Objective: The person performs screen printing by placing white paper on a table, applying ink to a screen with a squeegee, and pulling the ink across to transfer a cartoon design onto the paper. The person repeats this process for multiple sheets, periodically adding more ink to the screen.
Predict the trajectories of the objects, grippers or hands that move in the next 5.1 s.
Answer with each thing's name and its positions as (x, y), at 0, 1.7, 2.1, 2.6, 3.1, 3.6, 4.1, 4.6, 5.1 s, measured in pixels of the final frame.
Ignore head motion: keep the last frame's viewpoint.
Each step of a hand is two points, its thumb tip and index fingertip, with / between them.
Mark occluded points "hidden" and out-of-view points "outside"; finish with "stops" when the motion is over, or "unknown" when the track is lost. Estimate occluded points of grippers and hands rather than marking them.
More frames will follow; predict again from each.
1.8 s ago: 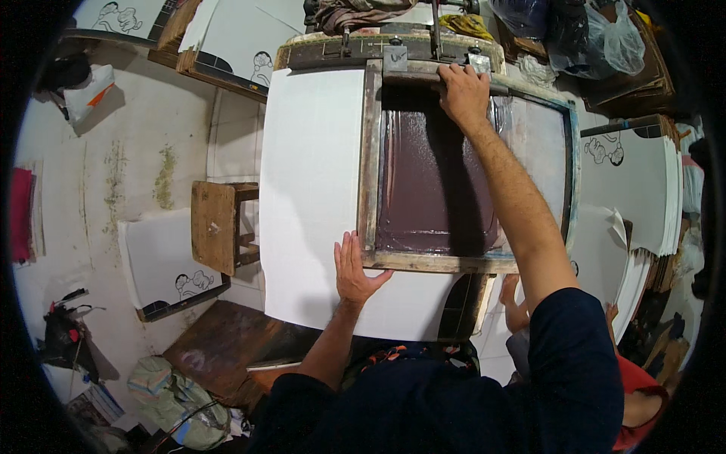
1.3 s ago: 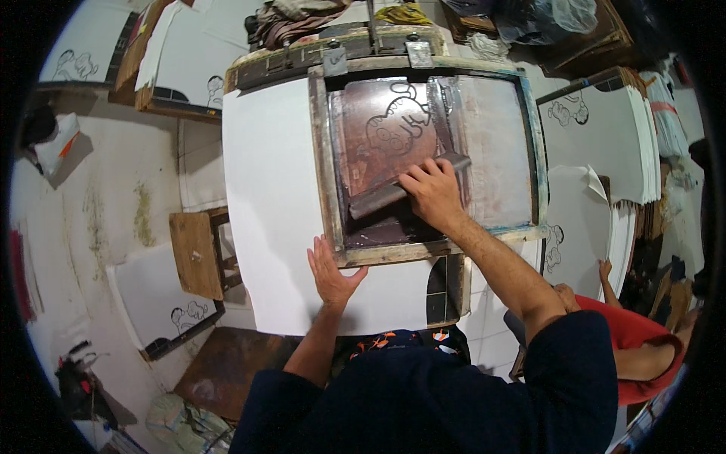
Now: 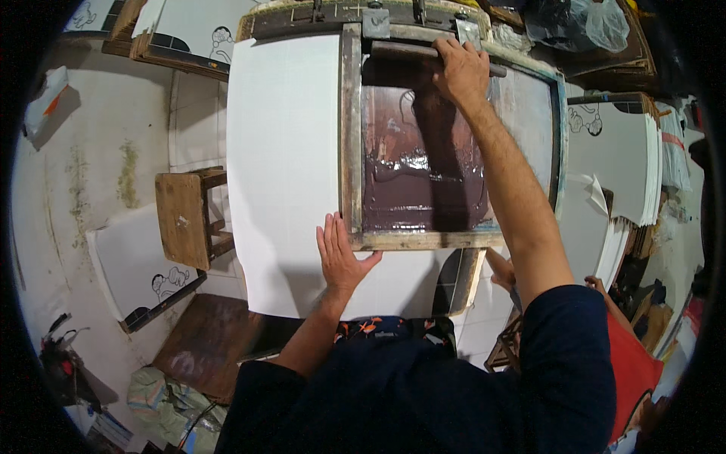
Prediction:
ink-stained squeegee: (433, 57) (425, 43) (440, 97) (441, 126) (440, 210) (437, 204) (427, 40) (425, 39) (431, 242)
right hand: (438, 69)/(438, 48) (435, 54)/(436, 32) (449, 107)/(443, 84) (452, 134)/(445, 117) (450, 219)/(448, 200) (448, 211)/(444, 192) (442, 53)/(446, 34) (446, 58)/(441, 36) (437, 256)/(437, 236)

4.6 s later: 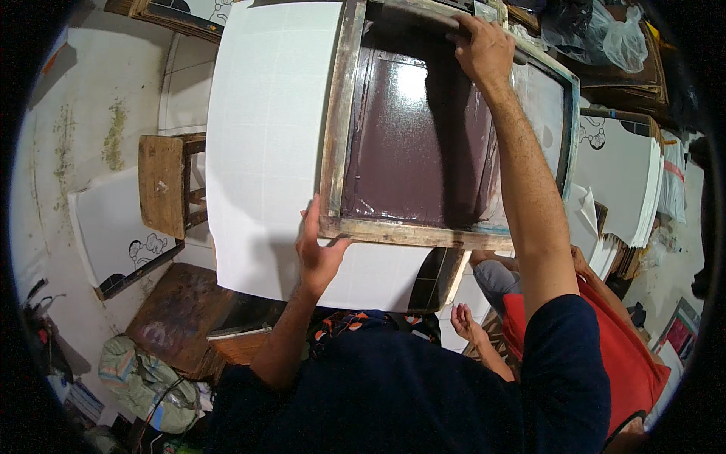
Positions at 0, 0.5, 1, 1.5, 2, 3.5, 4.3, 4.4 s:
ink-stained squeegee: (437, 18) (417, 232) hidden hidden hidden (387, 234) stops
wooden screen printing frame: (448, 131) (454, 147) (639, 90) (618, 49) outside (447, 145) (433, 146) (430, 138)
board with white sheet: (312, 159) (312, 159) (312, 159) (330, 185) (441, 233) (600, 235) stops
small dark prop block: hidden hidden hidden hidden hidden (433, 230) (425, 267) (430, 249)
left hand: (350, 239)/(315, 195) (350, 229)/(317, 187) (165, 236)/(83, 105) (212, 197)/(183, 164) (166, 187)/(201, 163) (275, 200)/(281, 197) (284, 198)/(303, 192) (283, 198)/(307, 191)
right hand: (457, 41)/(455, 17) (422, 247)/(424, 225) unknown

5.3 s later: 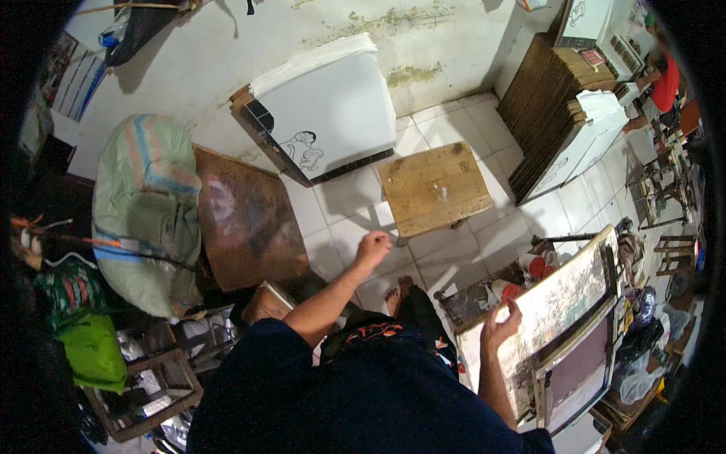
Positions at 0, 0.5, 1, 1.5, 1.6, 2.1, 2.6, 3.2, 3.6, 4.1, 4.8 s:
wooden stool: (434, 190) (435, 185) (436, 168) (438, 171) (438, 171) (438, 171) (438, 171) (438, 171) (438, 171) (438, 171) hidden
stack of boards with printed white sheets: (323, 113) (323, 113) (320, 106) (328, 115) (332, 119) (359, 115) (351, 126) (348, 121) (352, 124) (370, 71) (435, 149)
left hand: (386, 238)/(388, 239) (302, 211)/(291, 207) (262, 131)/(244, 105) (266, 131)/(258, 114) (264, 137)/(259, 122) (304, 119)/(300, 107) (339, 129)/(334, 120) (419, 77)/(403, 75) (414, 80)/(409, 71) (423, 10)/(405, 1) (324, 97)/(315, 103)
right hand: (497, 307)/(510, 301) (438, 220)/(444, 230) (450, 200)/(472, 200) (354, 203)/(374, 199) (346, 201)/(358, 203) (317, 179)/(309, 195) (328, 200)/(312, 195) (318, 195)/(309, 185) (312, 191)/(301, 183) (348, 154)/(333, 148) (458, 264)/(449, 258)

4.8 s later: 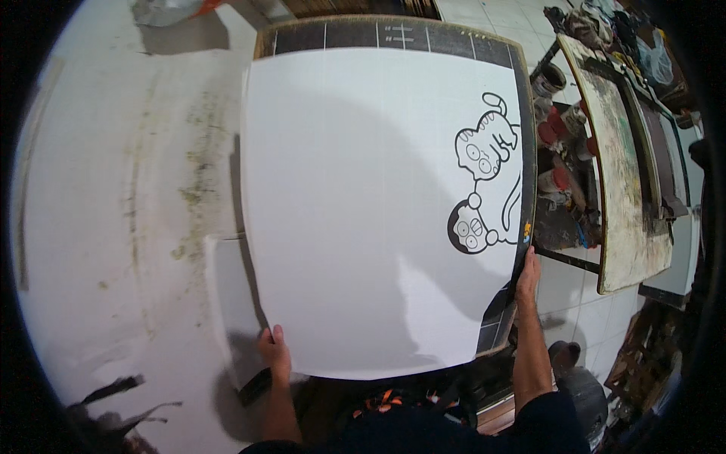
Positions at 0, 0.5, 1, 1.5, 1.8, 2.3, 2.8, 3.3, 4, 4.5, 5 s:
stack of boards with printed white sheets: (386, 204) (420, 219) (436, 211) (415, 216) stops
stack of boards with printed white sheets: (233, 312) (233, 312) (233, 312) (253, 298) (274, 296) (285, 289) (281, 285) (291, 280) (265, 305) (185, 379) (267, 335)
left hand: (275, 322)/(278, 331) (332, 308)/(325, 309) (311, 302)/(281, 299) (251, 337)/(229, 335) (278, 348)/(255, 338) (285, 328)/(256, 315) (247, 221)/(239, 191) (259, 183)/(280, 201) (190, 272)/(223, 283) unknown
right hand: (532, 246)/(517, 248) (531, 253)/(524, 257) (544, 233)/(546, 233) (392, 300)/(395, 284) (354, 358)/(357, 352) (337, 359)/(322, 370) (342, 358)/(326, 367) (336, 357)/(319, 363) (340, 359)/(328, 365) (309, 325)/(294, 334) (492, 240)/(474, 249)

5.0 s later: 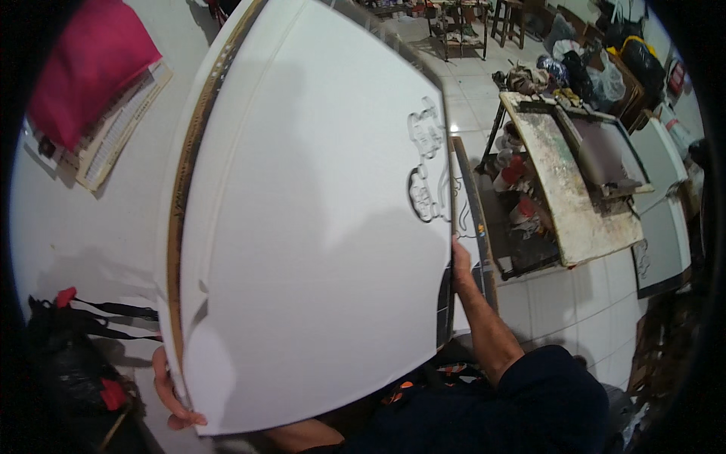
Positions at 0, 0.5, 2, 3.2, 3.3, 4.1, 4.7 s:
stack of boards with printed white sheets: (312, 221) (398, 226) (437, 224) (446, 208) stops
plastic ink bucket: hidden hidden hidden hidden hidden (528, 115) (512, 135)
left hand: (169, 409)/(185, 398) (303, 324)/(308, 321) (489, 240)/(473, 224) (672, 180)/(668, 171) (671, 174)/(667, 165) (562, 121)/(561, 126) (519, 153)/(518, 155)
right hand: (455, 236)/(443, 247) (493, 260)/(499, 261) (574, 304)/(572, 309) (664, 259)/(662, 264) (664, 256)/(662, 261) (614, 119)/(611, 118) (621, 118)/(620, 119)

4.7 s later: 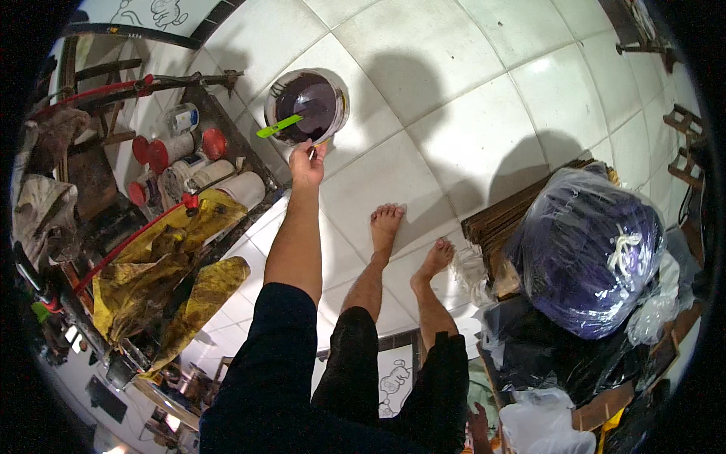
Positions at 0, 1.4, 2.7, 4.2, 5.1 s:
plastic ink bucket: (306, 107) hidden outside (113, 441) (109, 432)
green-handled spatula: (288, 121) (273, 291) (211, 274) (180, 146) (205, 173)
left hand: (306, 138)/(307, 138) outside (142, 446)/(139, 443) (131, 430)/(129, 422) (121, 423)/(117, 412)

